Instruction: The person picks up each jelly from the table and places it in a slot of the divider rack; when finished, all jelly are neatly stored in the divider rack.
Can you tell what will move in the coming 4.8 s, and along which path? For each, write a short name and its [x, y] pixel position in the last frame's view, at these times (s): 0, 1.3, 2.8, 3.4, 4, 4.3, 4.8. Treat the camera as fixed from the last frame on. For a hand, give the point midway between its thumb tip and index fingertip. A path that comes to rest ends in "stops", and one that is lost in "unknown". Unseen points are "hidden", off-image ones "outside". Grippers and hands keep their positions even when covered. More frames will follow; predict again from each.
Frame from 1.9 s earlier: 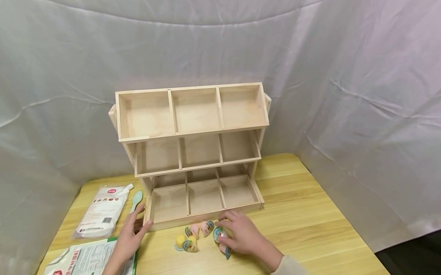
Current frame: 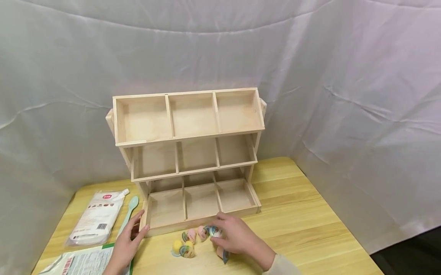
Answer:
white jelly cup: [216, 232] [206, 217] [160, 200] [162, 204] stops
right hand: [210, 233] [200, 217] [156, 202] [158, 207] [157, 209] [156, 207] [170, 209]

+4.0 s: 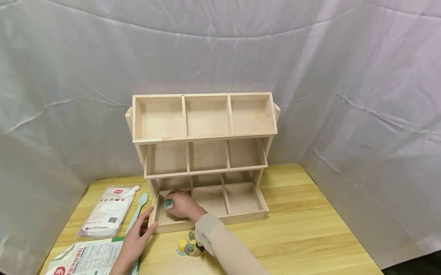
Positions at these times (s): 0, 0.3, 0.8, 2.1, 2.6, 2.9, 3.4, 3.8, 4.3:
pink jelly cup: [211, 233] [211, 233] [211, 233] [211, 233] [211, 235] [211, 236] [212, 238] [210, 227] [211, 217]
right hand: [166, 207] [165, 205] [179, 207] [209, 236] [207, 238] [206, 237] [208, 240] [207, 229] [207, 218]

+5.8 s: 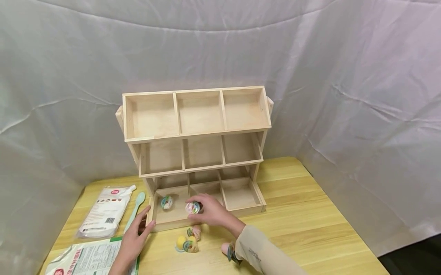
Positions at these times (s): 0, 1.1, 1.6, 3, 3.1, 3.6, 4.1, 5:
pink jelly cup: [194, 208] [183, 206] [183, 206] [182, 209] stops
right hand: [188, 210] [178, 208] [178, 208] [183, 207] [188, 207] [212, 233] [225, 252] [225, 247]

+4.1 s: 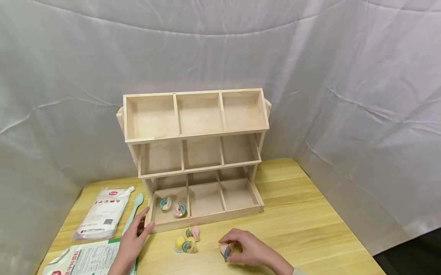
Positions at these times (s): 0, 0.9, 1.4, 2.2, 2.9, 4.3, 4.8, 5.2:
pink jelly cup: [226, 251] [225, 249] [222, 229] [222, 215] [212, 202] [198, 204] stops
right hand: [224, 252] [224, 247] [221, 229] [221, 210] [209, 202] [194, 205] stops

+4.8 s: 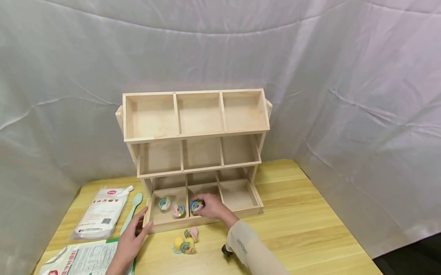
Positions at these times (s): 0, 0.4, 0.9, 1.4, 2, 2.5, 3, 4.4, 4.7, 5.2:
pink jelly cup: [192, 233] [192, 233] [192, 233] [192, 233] [192, 233] [193, 233] [197, 235] [206, 204] [211, 195] [214, 190]
right hand: [193, 208] [192, 208] [194, 207] [198, 209] [191, 230] [191, 234] [194, 235] [203, 200] [208, 196] [210, 190]

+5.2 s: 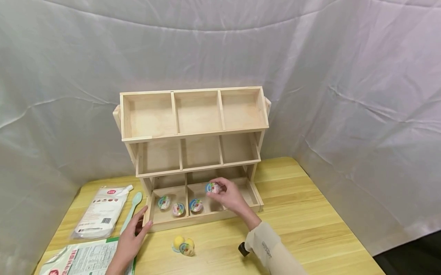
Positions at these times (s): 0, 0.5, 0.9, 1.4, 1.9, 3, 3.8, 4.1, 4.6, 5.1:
right hand: [210, 189] [212, 186] [211, 189] [209, 192] [209, 193] [209, 193] [203, 196] [197, 215] [188, 240] [183, 245]

